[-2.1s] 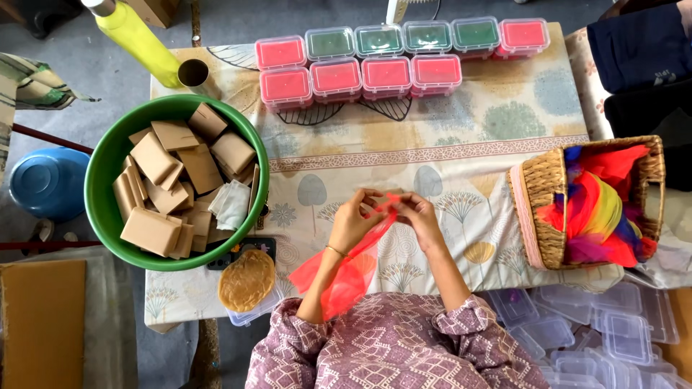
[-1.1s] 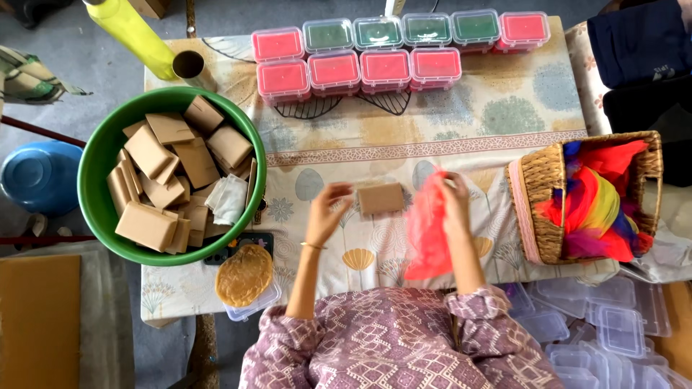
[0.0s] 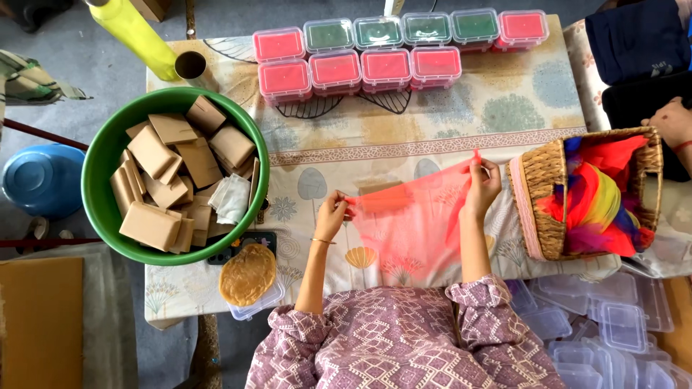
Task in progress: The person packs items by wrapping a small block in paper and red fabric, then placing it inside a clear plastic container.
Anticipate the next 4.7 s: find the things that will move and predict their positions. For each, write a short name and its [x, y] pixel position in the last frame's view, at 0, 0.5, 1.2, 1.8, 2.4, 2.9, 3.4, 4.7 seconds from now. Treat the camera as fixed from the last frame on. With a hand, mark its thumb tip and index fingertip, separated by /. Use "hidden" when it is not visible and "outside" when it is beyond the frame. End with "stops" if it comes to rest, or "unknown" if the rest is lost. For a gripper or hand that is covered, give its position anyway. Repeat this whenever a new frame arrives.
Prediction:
sheer red fabric: [413, 219] [383, 234] [354, 230] [379, 207] [392, 227] [384, 196] [385, 186] [378, 189]
left hand: [345, 201]/[349, 201] [368, 199]/[366, 188] [367, 206]/[364, 188] [340, 198]/[335, 191] [343, 222]/[344, 206] [330, 163]/[326, 159] [333, 183]/[319, 171] [346, 238]/[323, 219]
right hand: [475, 158]/[477, 160] [376, 206]/[384, 171] [399, 180]/[396, 175] [446, 172]/[444, 169] [432, 200]/[427, 197] [423, 150]/[421, 152] [431, 150]/[441, 142] [421, 218]/[430, 206]

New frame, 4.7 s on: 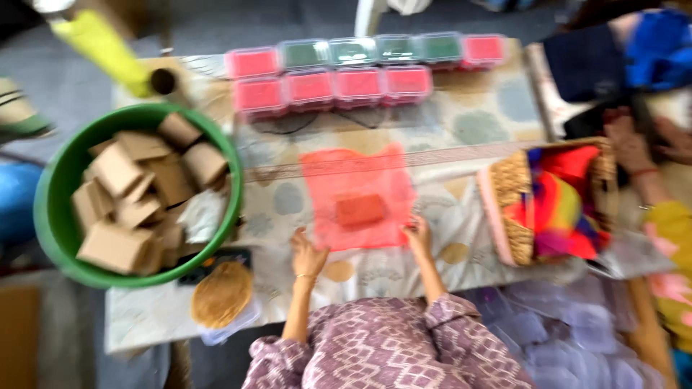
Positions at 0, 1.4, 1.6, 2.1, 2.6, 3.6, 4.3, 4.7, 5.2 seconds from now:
sheer red fabric: [358, 198] [362, 200] [362, 198] [364, 196] [362, 199] [371, 206] [366, 202] stops
brown paper-wrapped block: [360, 210] [360, 210] [360, 210] [360, 210] [366, 215] [464, 200] [384, 214] [382, 218] [376, 216]
left hand: [327, 246]/[303, 229] [349, 231]/[347, 218] [350, 232]/[338, 212] [354, 234]/[341, 212] [353, 237]/[338, 212] [393, 255]/[390, 230] [344, 243]/[343, 236] [327, 248]/[313, 231] [319, 242]/[309, 226]
right hand: [401, 225]/[410, 213] [384, 225]/[399, 218] [402, 216]/[396, 214] [394, 214]/[393, 213] [382, 214]/[386, 216] [473, 208]/[474, 207] [395, 216]/[397, 215] [390, 222]/[394, 220] [398, 223]/[409, 211]

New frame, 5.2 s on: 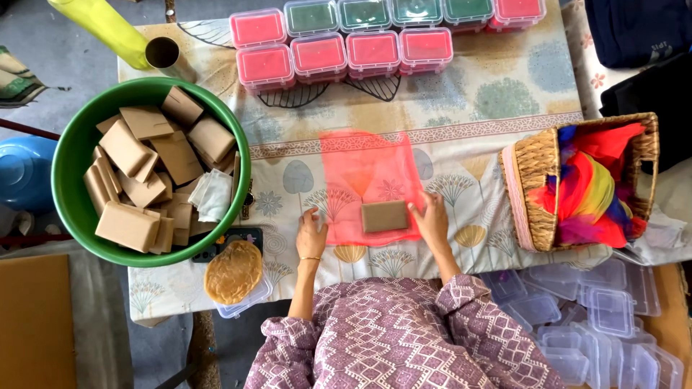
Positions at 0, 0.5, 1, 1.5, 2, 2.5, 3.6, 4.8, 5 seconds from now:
brown paper-wrapped block: [384, 216] [384, 216] [384, 216] [384, 216] [384, 216] [378, 202] [374, 204] [375, 200] [377, 196]
left hand: [325, 226]/[315, 209] [336, 181]/[318, 165] [328, 175]/[324, 170] [347, 216]/[319, 198] [335, 227]/[316, 213] [334, 226]/[319, 208] [359, 242]/[374, 228] [362, 244]/[376, 233] [362, 244]/[377, 233]
right hand: [408, 207]/[419, 194] [405, 171]/[420, 152] [425, 152]/[421, 142] [413, 198]/[438, 179] [428, 219]/[436, 207] [399, 217]/[400, 193] [382, 221]/[375, 186] [382, 218]/[376, 183] [383, 216]/[376, 181]

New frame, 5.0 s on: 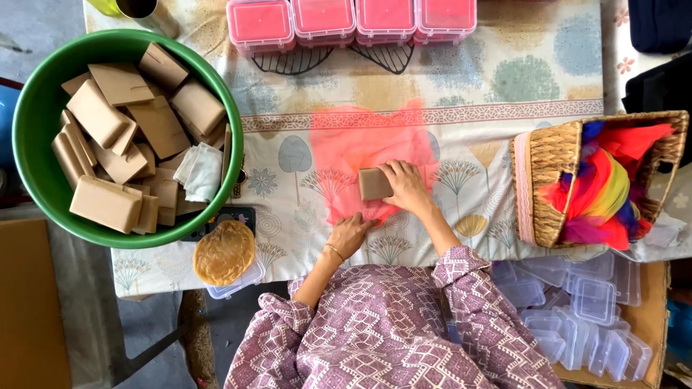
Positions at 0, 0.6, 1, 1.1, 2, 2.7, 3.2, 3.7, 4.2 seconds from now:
left hand: [361, 230]/[377, 219] [365, 220]/[373, 212] [374, 191]/[372, 175] [379, 197]/[378, 166] [384, 228]/[372, 187] [360, 210]/[370, 183] [357, 198]/[361, 174] [350, 182]/[348, 166] [372, 204]/[374, 179]
right hand: [385, 202]/[380, 166] [392, 226]/[403, 183] [398, 208]/[400, 172] [398, 211]/[401, 176] [405, 196]/[410, 194] [394, 204]/[386, 165] [402, 200]/[392, 158] [409, 175]/[408, 168] [381, 190]/[389, 182]

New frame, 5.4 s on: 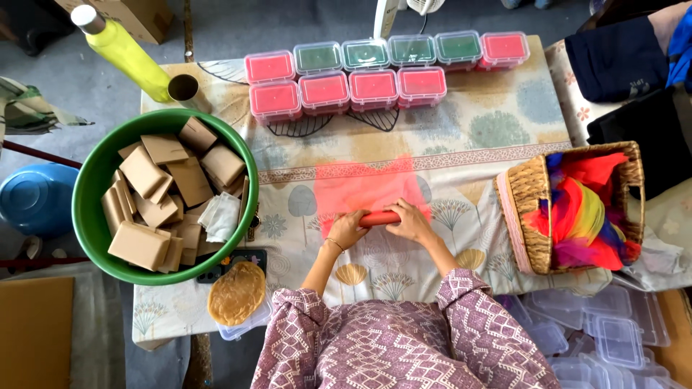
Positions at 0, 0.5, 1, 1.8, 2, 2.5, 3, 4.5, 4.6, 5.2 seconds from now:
sheer red fabric: [371, 198] [370, 198] [371, 206] [376, 204] [375, 207] [376, 213] stops
left hand: [369, 228]/[368, 211] [368, 218]/[359, 212] [341, 220]/[333, 207] [368, 232]/[370, 204] [369, 234]/[365, 204] [370, 217]/[360, 213] [354, 215]/[345, 206] [370, 227]/[370, 200] [368, 226]/[371, 199] [371, 224]/[368, 206]
right hand: [388, 228]/[385, 208] [391, 212]/[398, 197] [413, 212]/[416, 205] [394, 229]/[393, 199] [393, 231]/[394, 201] [396, 211]/[404, 207] [406, 207]/[410, 204] [379, 231]/[387, 194] [382, 229]/[388, 195] [393, 222]/[388, 203]

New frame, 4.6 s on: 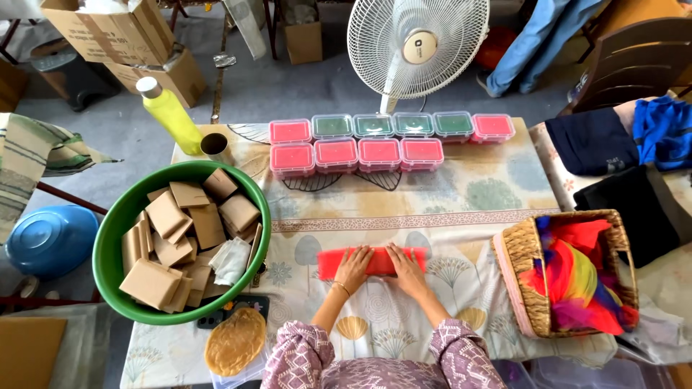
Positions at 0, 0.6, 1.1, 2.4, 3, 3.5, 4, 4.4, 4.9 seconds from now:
sheer red fabric: [375, 261] [377, 261] [374, 270] [378, 273] [378, 280] [372, 265] [375, 260] [377, 276] [376, 275]
left hand: [368, 275]/[372, 248] [372, 272]/[369, 254] [354, 274]/[350, 268] [364, 272]/[373, 251] [362, 278]/[376, 260] [363, 276]/[360, 260] [371, 282]/[371, 268] [375, 290]/[375, 271] [376, 283]/[363, 251]
right hand: [382, 279]/[389, 245] [393, 271]/[388, 252] [390, 271]/[395, 268] [383, 271]/[380, 275] [380, 274]/[378, 281] [413, 263]/[414, 256] [369, 283]/[372, 256] [377, 277]/[377, 263] [379, 276]/[377, 262]

